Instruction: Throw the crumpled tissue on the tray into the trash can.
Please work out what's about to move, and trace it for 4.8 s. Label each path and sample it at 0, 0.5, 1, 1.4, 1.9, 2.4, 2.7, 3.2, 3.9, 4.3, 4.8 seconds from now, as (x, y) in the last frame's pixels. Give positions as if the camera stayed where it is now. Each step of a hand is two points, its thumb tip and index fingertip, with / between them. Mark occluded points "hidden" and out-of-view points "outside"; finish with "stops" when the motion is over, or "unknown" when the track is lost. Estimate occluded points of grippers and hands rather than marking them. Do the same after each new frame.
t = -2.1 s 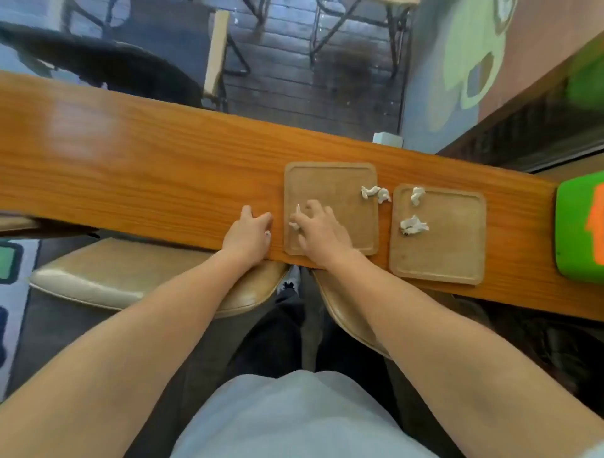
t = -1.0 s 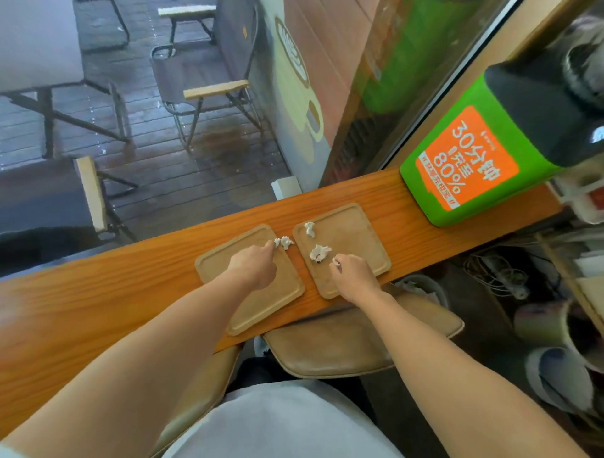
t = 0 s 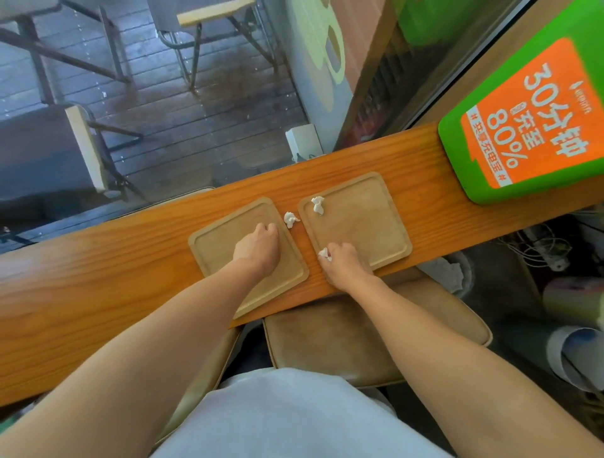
crumpled white tissue: (291, 219) (291, 219) (291, 219) (291, 219) (291, 219) (301, 228) (301, 226) hidden hidden hidden hidden
crumpled white tissue: (318, 205) (318, 205) (318, 205) (318, 205) (318, 205) (318, 205) (317, 218) (345, 248) hidden hidden hidden
crumpled white tissue: (325, 254) (332, 264) (328, 272) hidden hidden hidden hidden hidden hidden hidden hidden
left hand: (268, 239)/(270, 242) (247, 257)/(253, 267) (246, 266)/(259, 259) (290, 261)/(277, 255) (282, 230)/(283, 213) (302, 227)/(290, 225) (289, 228)/(290, 229) (278, 240)/(279, 246) (309, 287)/(299, 301) (517, 385)/(480, 396) outside/(573, 448)
right hand: (323, 253)/(329, 257) (338, 272)/(331, 273) (324, 273)/(315, 278) (326, 262)/(329, 273) (329, 224)/(329, 202) (312, 223)/(320, 210) (313, 216)/(316, 217) (336, 245)/(349, 257) (395, 311)/(394, 325) (501, 413)/(491, 417) outside

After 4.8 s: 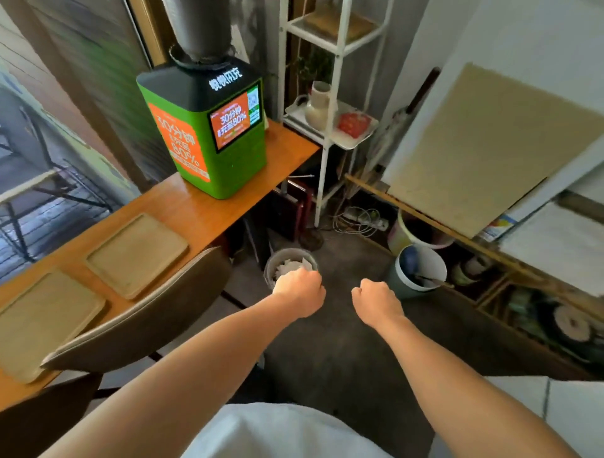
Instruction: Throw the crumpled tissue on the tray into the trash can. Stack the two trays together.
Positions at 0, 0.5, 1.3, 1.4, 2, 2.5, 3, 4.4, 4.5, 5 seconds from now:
square wooden tray: (137, 255) (137, 255) (137, 255) (137, 255) (137, 255) (137, 255) (137, 255) (136, 260) (139, 263) (128, 265)
left hand: (319, 284)/(310, 286) (290, 253)/(285, 259) (291, 263)/(288, 265) (286, 245)/(282, 245) (267, 211)/(262, 221) (51, 299)/(56, 314) (83, 287)/(89, 300) (102, 272)/(100, 296) (97, 275)/(99, 300) (75, 278)/(91, 295)
right hand: (359, 284)/(362, 293) (332, 251)/(335, 260) (312, 259)/(310, 263) (314, 242)/(311, 245) (291, 210)/(292, 218) (164, 238)/(174, 245) (156, 224)/(165, 227) (147, 239)/(168, 245) (152, 244)/(174, 251) (145, 235)/(162, 248)

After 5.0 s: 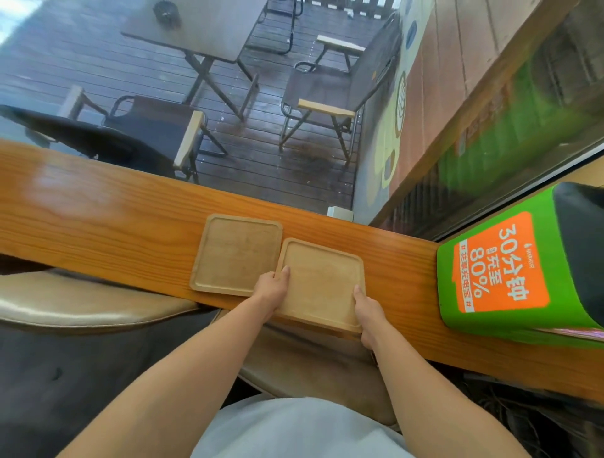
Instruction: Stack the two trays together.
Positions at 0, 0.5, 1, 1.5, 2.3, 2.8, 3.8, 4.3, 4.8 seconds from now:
square wooden tray: (238, 256) (238, 256) (238, 256) (238, 256) (231, 257) (238, 258) (290, 276) (306, 275) (312, 286)
square wooden tray: (320, 285) (253, 257) (250, 250) (246, 250) (231, 252) (238, 254) (290, 270) (307, 269) (313, 280)
left hand: (287, 266)/(279, 277) (215, 243)/(211, 258) (217, 234)/(213, 250) (208, 245)/(201, 259) (184, 249)/(185, 261) (195, 260)/(193, 267) (257, 269)/(249, 281) (274, 275)/(267, 282) (280, 293)/(273, 294)
right hand: (357, 286)/(353, 301) (291, 254)/(290, 269) (286, 254)/(286, 268) (279, 247)/(285, 262) (266, 257)/(273, 268) (269, 262)/(278, 262) (324, 279)/(337, 290) (334, 287)/(334, 295) (343, 300)/(341, 306)

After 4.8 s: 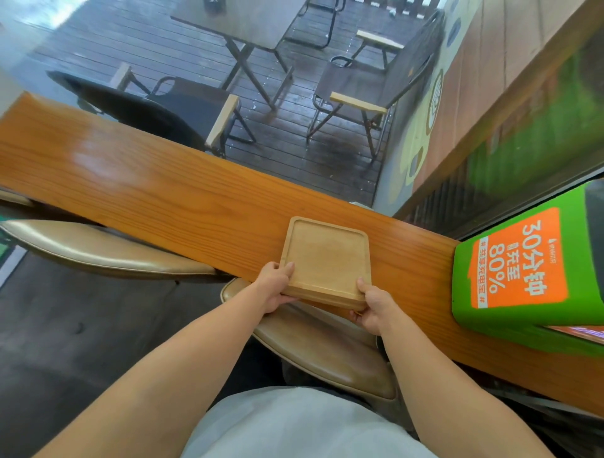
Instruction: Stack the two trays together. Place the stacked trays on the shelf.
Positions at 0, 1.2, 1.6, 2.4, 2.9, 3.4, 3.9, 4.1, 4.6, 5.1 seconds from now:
square wooden tray: (325, 264) (416, 364) outside outside outside outside outside outside outside outside
square wooden tray: (327, 259) (432, 366) outside outside outside outside outside outside outside outside
left hand: (294, 267)/(287, 268) (407, 316)/(375, 318) outside/(449, 446) outside outside outside outside outside outside outside
right hand: (353, 281)/(352, 287) (436, 429)/(426, 416) outside outside unknown

